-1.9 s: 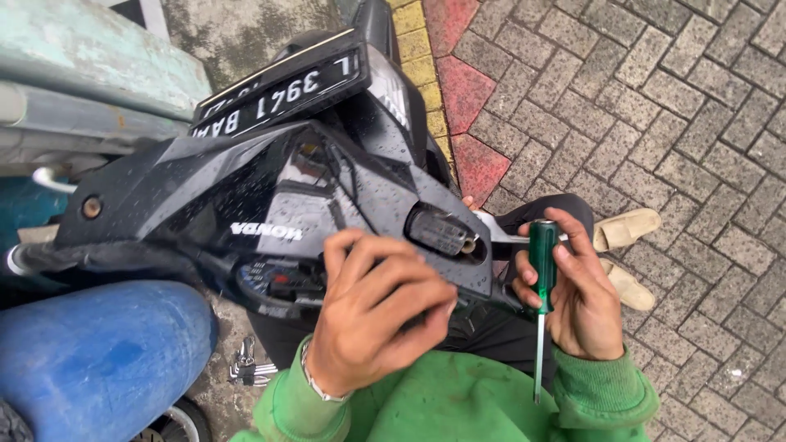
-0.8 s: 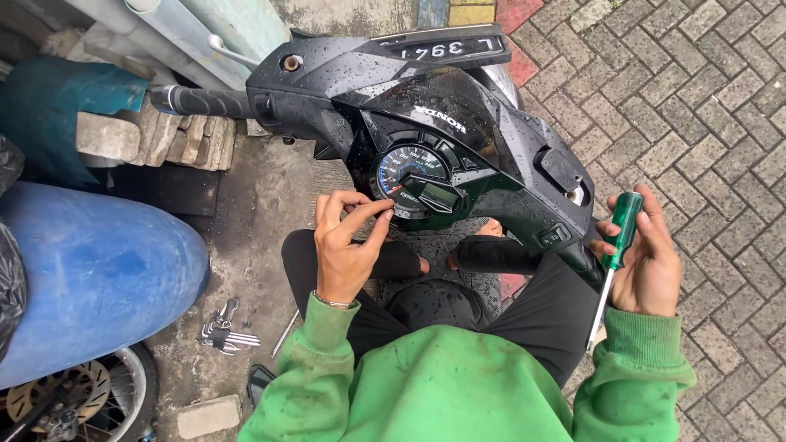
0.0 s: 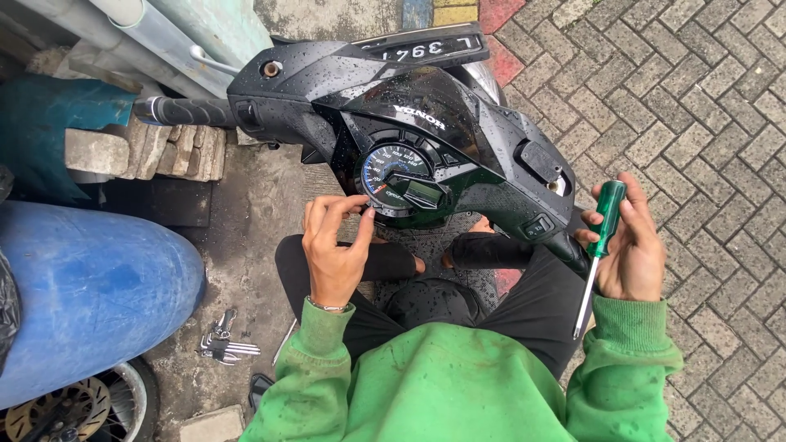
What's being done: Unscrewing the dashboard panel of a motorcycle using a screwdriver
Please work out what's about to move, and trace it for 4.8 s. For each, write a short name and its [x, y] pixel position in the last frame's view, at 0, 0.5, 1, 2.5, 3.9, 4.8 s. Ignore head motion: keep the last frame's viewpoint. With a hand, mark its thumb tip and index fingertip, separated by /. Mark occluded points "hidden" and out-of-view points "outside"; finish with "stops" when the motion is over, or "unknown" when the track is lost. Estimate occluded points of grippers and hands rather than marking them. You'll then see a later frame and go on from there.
green-handled screwdriver: [599, 243] [598, 242] [713, 195] [697, 128] [604, 97] [647, 115]
left hand: [368, 210]/[366, 201] [466, 200]/[484, 194] [551, 175]/[565, 130] [529, 152]/[582, 143] [544, 133]/[580, 129] [582, 139]/[598, 128]
right hand: [622, 204]/[620, 174] [630, 207]/[620, 176] outside [691, 95]/outside outside/[694, 89] outside/[702, 64]

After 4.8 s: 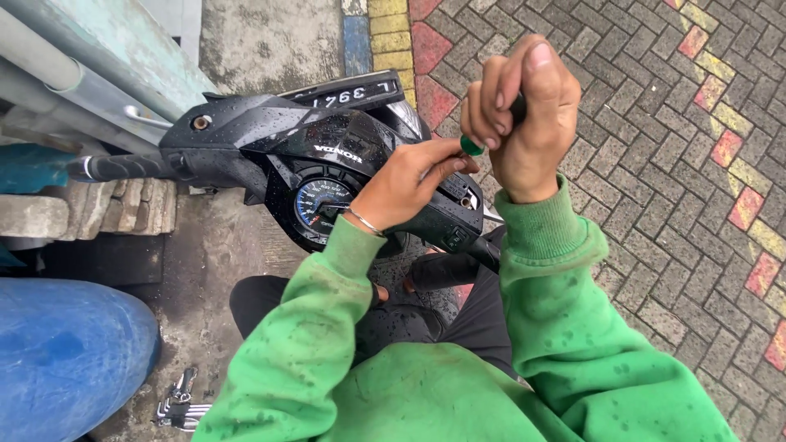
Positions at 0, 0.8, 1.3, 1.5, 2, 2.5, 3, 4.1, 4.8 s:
green-handled screwdriver: [476, 141] [479, 109] [479, 118] [481, 119] [475, 146] [463, 145] [467, 139] [468, 127] [460, 124]
left hand: [464, 162]/[477, 152] [463, 155]/[471, 158] [464, 160]/[469, 162] [463, 161]/[466, 164] [458, 161]/[460, 164] [456, 163]/[457, 161] [462, 162]/[460, 158] [462, 163]/[445, 164] [462, 162]/[455, 167]
right hand: [537, 51]/[506, 103] [460, 198]/[457, 173] [466, 196]/[461, 174] [465, 197]/[460, 176] [525, 91]/[485, 79] [501, 56]/[475, 89] [509, 44]/[481, 94] [503, 39]/[484, 56] [489, 63]/[463, 52]

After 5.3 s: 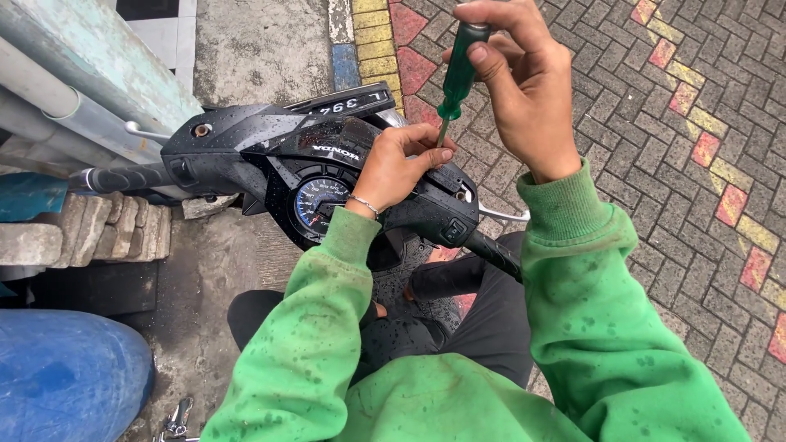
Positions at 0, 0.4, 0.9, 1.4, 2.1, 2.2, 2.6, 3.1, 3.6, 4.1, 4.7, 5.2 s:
green-handled screwdriver: [456, 88] [465, 91] [472, 100] [475, 98] [478, 105] [478, 103] [490, 104] [482, 101] [478, 111] [483, 113] [483, 116] [499, 119]
left hand: [451, 153]/[453, 150] [454, 157]/[452, 153] [454, 160]/[456, 154] [456, 162]/[455, 157] stops
right hand: [471, 40]/[462, 17] [454, 68]/[475, 27] [465, 72]/[486, 33] [485, 66]/[494, 32] [480, 83]/[509, 58] [490, 70]/[516, 59] [514, 62]/[554, 55] [508, 64]/[525, 50] [501, 73]/[534, 62] [498, 80]/[537, 69] [504, 82]/[541, 71] [522, 92]/[616, 60]

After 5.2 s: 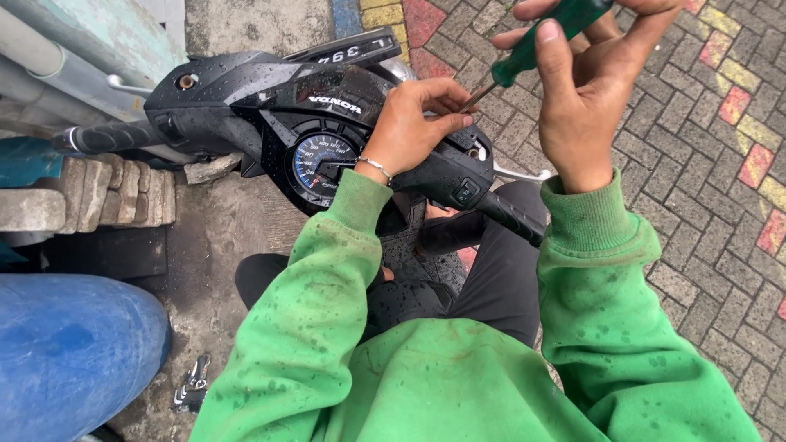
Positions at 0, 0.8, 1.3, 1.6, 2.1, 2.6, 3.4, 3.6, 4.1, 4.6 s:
green-handled screwdriver: [522, 59] [514, 60] [513, 62] [520, 65] [505, 57] [497, 61] [501, 55] [500, 54] [501, 56] [509, 49]
left hand: [474, 119]/[470, 111] [472, 121]/[470, 113] [473, 122]/[469, 112] [475, 122]/[469, 113] [452, 108]/[467, 95] [434, 124]/[449, 107] [442, 132]/[437, 120] stops
right hand: [551, 25]/outside [537, 24]/outside [536, 27]/outside [541, 30]/outside [545, 18]/outside [521, 9]/[572, 3] outside [517, 4]/outside [530, 6]/outside [551, 7]/outside

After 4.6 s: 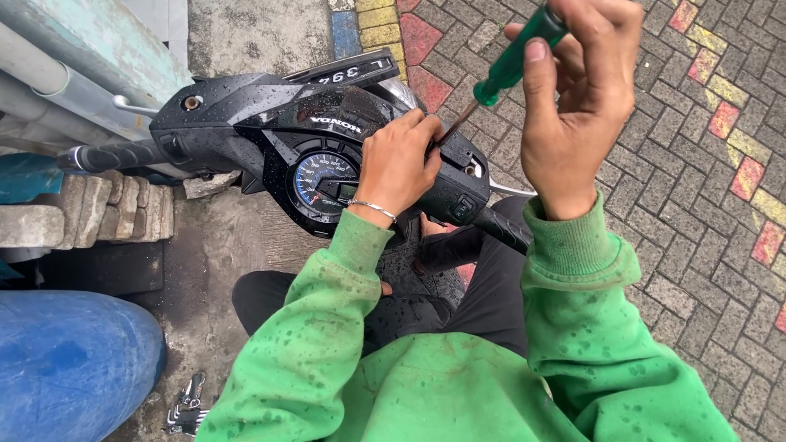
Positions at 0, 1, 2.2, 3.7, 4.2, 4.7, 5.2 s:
left hand: [435, 150]/[435, 139] [441, 149]/[436, 138] [428, 148]/[438, 131] [411, 148]/[440, 132] stops
right hand: [539, 39]/[550, 4] [514, 41]/[557, 10] [533, 38]/[568, 2] [544, 38]/[556, 5] [530, 46]/outside [505, 48]/[552, 8] [519, 40]/outside

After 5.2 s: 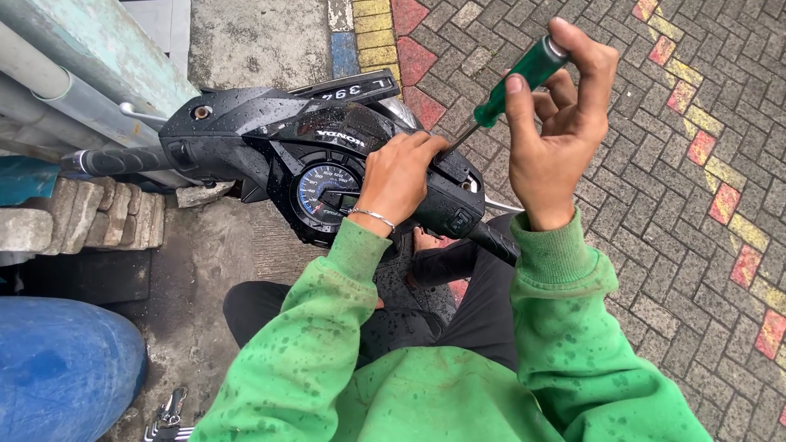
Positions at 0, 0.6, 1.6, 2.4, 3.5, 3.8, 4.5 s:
green-handled screwdriver: [501, 102] [510, 105] [553, 99] [500, 197] [487, 254] [436, 289] [412, 293]
black brake fluid reservoir cover: [452, 168] [452, 168] [452, 168] [458, 164] [449, 215] [399, 268] [378, 264]
small metal screw: hidden hidden hidden [442, 153] hidden hidden [317, 240]
left hand: [413, 160]/[445, 147] [443, 168]/[439, 156] [447, 157]/[431, 154] [447, 155]/[433, 153] [404, 221]/[415, 216] [347, 298]/[356, 291] [314, 242]/[312, 239]
right hand: [517, 71]/[554, 32] [535, 75]/[587, 23] [611, 77]/[660, 42] [457, 180]/[469, 147] [453, 229]/[464, 207] [412, 262]/[406, 261] [395, 265]/[387, 264]

